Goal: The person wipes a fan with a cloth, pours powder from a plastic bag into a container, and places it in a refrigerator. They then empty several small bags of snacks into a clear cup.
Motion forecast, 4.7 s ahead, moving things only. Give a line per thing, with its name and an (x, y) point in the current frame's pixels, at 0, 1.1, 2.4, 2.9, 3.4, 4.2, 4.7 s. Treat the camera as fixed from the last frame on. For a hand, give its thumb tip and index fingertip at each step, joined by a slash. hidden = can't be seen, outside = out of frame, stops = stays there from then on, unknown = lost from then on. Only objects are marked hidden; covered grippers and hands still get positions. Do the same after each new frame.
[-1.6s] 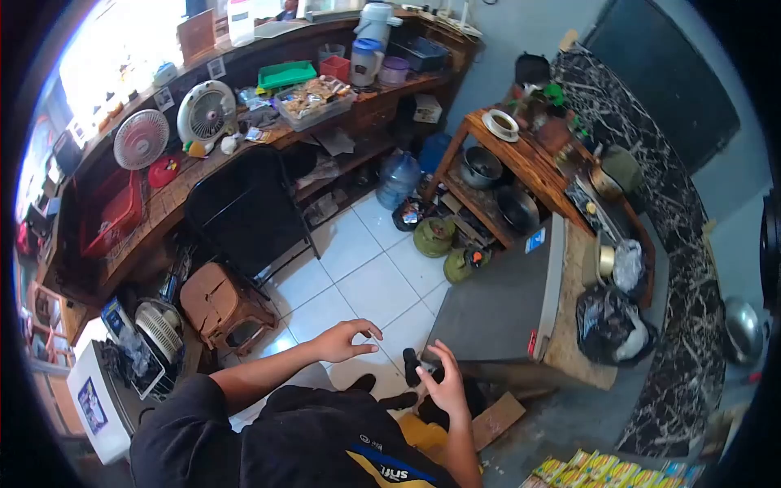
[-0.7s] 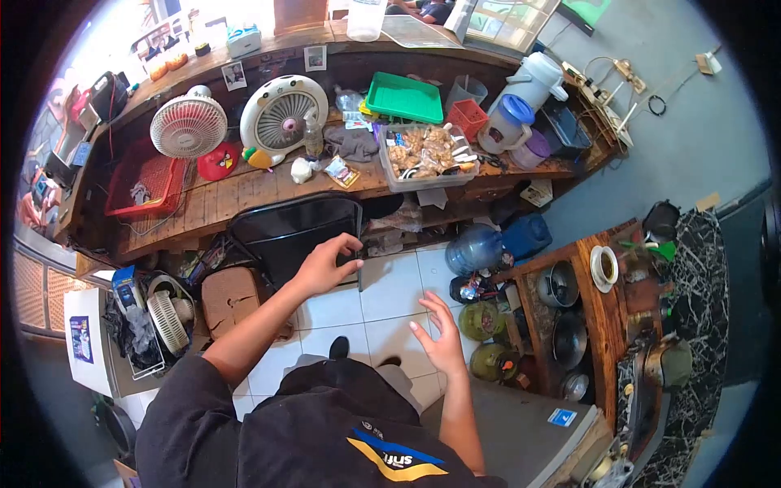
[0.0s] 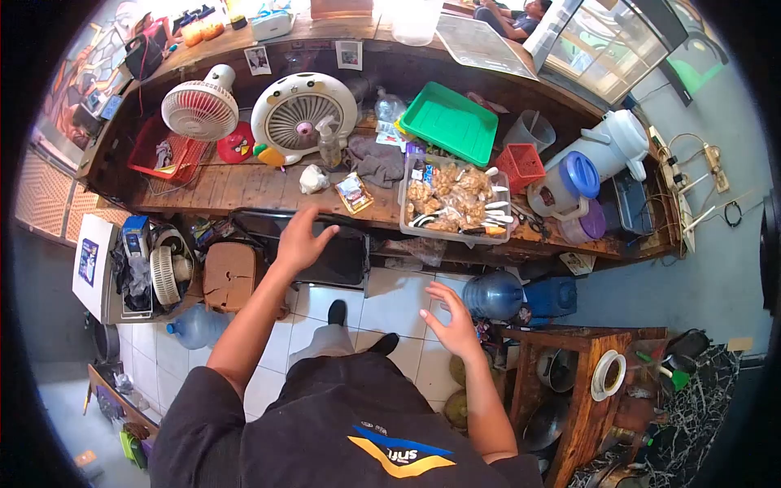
small plastic bag of white powder: (314, 179) (322, 177) (343, 210) (236, 189) (245, 182) (277, 197) (275, 199)
round purple lid: (592, 220) (592, 220) (520, 243) (305, 155) (296, 154) (304, 160) (304, 160)
round clear plastic container: (576, 228) (576, 228) (484, 248) (295, 183) (294, 174) (302, 170) (302, 170)
clear spray bottle: (330, 144) (330, 144) (330, 144) (330, 144) (330, 144) (354, 126) (365, 131)
left hand: (335, 230)/(328, 214) (313, 181)/(315, 173) (331, 214)/(329, 202) (228, 194)/(223, 185) (237, 185)/(234, 175) (270, 199)/(269, 188) (267, 203)/(267, 192)
right hand: (421, 313)/(428, 289) (467, 264)/(472, 255) (506, 290)/(531, 242) (314, 197)/(331, 152) (307, 196)/(321, 151) (339, 137)/(356, 127) (366, 131)/(381, 119)

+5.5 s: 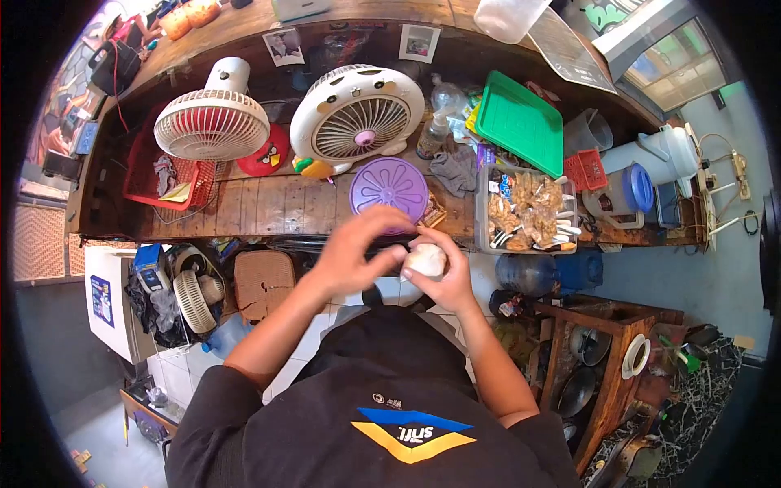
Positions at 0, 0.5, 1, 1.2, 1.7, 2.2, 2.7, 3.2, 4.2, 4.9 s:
small plastic bag of white powder: (426, 260) (412, 235) (365, 231) (347, 234) (386, 226) (417, 206) (335, 203) (336, 114) (367, 168) (387, 261)
round purple lid: (389, 192) (377, 198) (320, 203) (302, 209) (306, 203) (279, 194) (274, 194) (285, 199) (292, 195) (292, 195)
round clear plastic container: (389, 205) (378, 211) (327, 218) (311, 222) (317, 216) (306, 212) (284, 207) (296, 211) (302, 209) (302, 209)
small printed sachet: (433, 215) (433, 215) (433, 215) (433, 215) (433, 215) (414, 194) (417, 201) stops
left hand: (400, 250)/(405, 227) (370, 203)/(346, 166) (311, 210)/(287, 180) (289, 214)/(262, 190) (291, 203)/(271, 187) (266, 192)/(258, 174) (261, 184)/(257, 168) (269, 185)/(266, 169) (287, 163)/(292, 148) (316, 142)/(316, 133)
right hand: (405, 275)/(417, 231) (382, 236)/(417, 186) (334, 248)/(361, 176) (320, 252)/(342, 176) (361, 238)/(369, 183) (396, 204)/(416, 179) (310, 205)/(324, 162) (332, 120)/(315, 86) (355, 163)/(347, 131) (372, 258)/(373, 236)

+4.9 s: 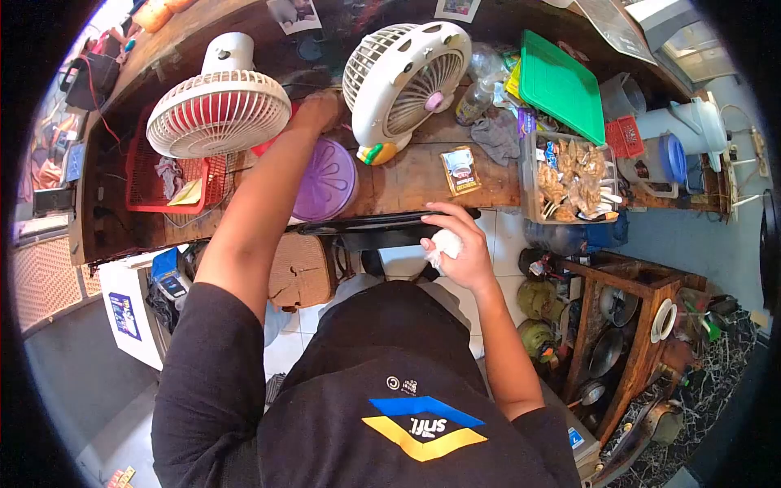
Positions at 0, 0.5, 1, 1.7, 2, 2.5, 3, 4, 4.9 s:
small plastic bag of white powder: (444, 245) (434, 236) (482, 276) (594, 236) (586, 232) (584, 253) (585, 264) (553, 273) (427, 260)
thin pink striped stick: (342, 145) (344, 135) (464, 212) (608, 266) (612, 256) hidden hidden hidden hidden
wooden drawer: hidden hidden hidden (583, 215) (588, 209) (598, 220) (611, 229) hidden hidden
left hand: (337, 114)/(336, 104) (328, 126)/(321, 115) (439, 210)/(430, 213) (603, 271)/(602, 268) (608, 261)/(607, 258) (622, 249)/(623, 245) (599, 255)/(599, 249) (426, 208)/(411, 195) (342, 210)/(295, 163)
right hand: (426, 242)/(427, 219) (412, 236)/(412, 209) (468, 267)/(467, 252) (591, 236)/(600, 218) (587, 232)/(594, 212) (583, 255)/(589, 241) (585, 263)/(592, 248) (550, 262)/(551, 256) (405, 250)/(410, 228)

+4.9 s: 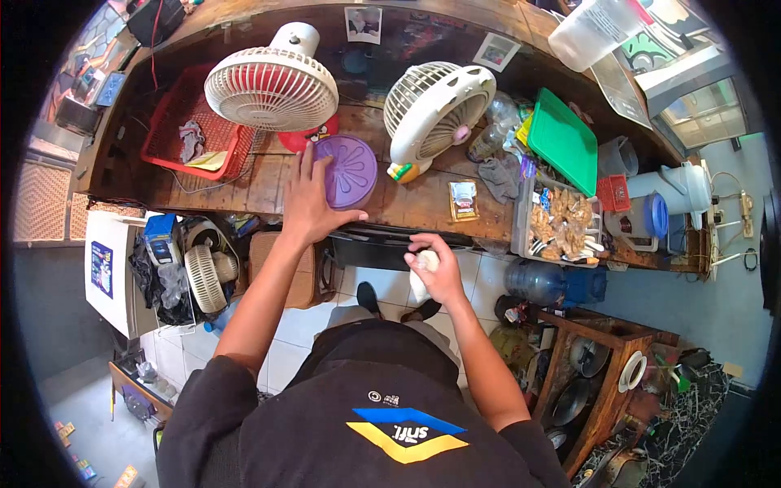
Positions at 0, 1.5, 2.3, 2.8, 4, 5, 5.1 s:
small plastic bag of white powder: (423, 271) (423, 257) (400, 261) (389, 249) (398, 208) (363, 198) (363, 194)
round purple lid: (342, 171) (314, 181) hidden hidden hidden hidden hidden
round clear plastic container: (347, 188) (395, 212) (334, 179) (347, 168) stops
left hand: (355, 209)/(326, 156) (323, 209)/(300, 173) (298, 186)/(299, 176) (352, 232)/(351, 213) (374, 197)/(372, 191) (347, 180)/(348, 183) (347, 180)/(348, 183)
right hand: (406, 257)/(413, 239) (381, 263)/(428, 202) (386, 235)/(393, 226) (381, 253)/(386, 225) (383, 217)/(391, 191) (371, 184)/(364, 178) (366, 183)/(362, 176)

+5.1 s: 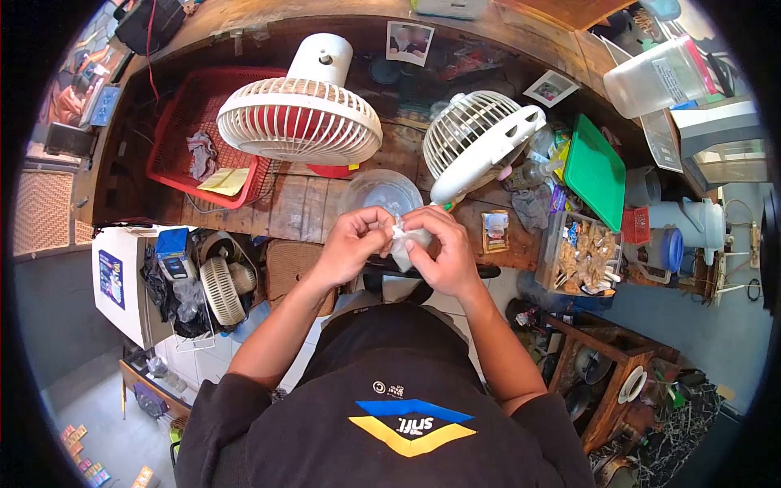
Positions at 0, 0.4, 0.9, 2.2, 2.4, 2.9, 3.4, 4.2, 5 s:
small plastic bag of white powder: (408, 248) (394, 247) (387, 243) (382, 249) (385, 256) (392, 244) (391, 244) (380, 228) (394, 220)
left hand: (390, 231)/(391, 234) (381, 234)/(379, 226) (381, 237)/(376, 231) (389, 231)/(382, 224) (393, 231)/(388, 227) (392, 226)/(387, 227) (389, 220)/(387, 221) (377, 207)/(375, 208) (387, 209)/(385, 200)
right hand: (411, 236)/(407, 229) (395, 237)/(399, 230) (399, 235)/(398, 224) (389, 236)/(396, 223) (396, 236)/(402, 222) (403, 236)/(409, 225) (400, 232)/(407, 221) (389, 212)/(390, 199) (403, 213)/(411, 206)

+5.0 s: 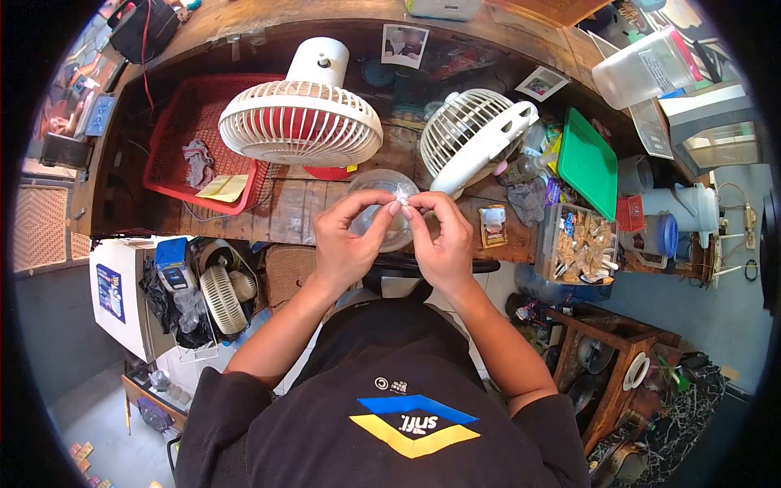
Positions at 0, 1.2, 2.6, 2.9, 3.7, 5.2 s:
small plastic bag of white powder: (398, 217) (392, 247) (400, 236) (398, 228) (400, 236) (431, 260)
left hand: (390, 206)/(388, 198) (389, 221)/(385, 219) (393, 211)/(394, 218) (394, 206)/(396, 212) (400, 214)/(387, 205) (431, 262)/(417, 238)
right hand: (406, 210)/(414, 203) (402, 229)/(403, 213) (406, 226)/(407, 210) (404, 222)/(410, 209) (409, 224)/(416, 208) (452, 258)/(453, 246)

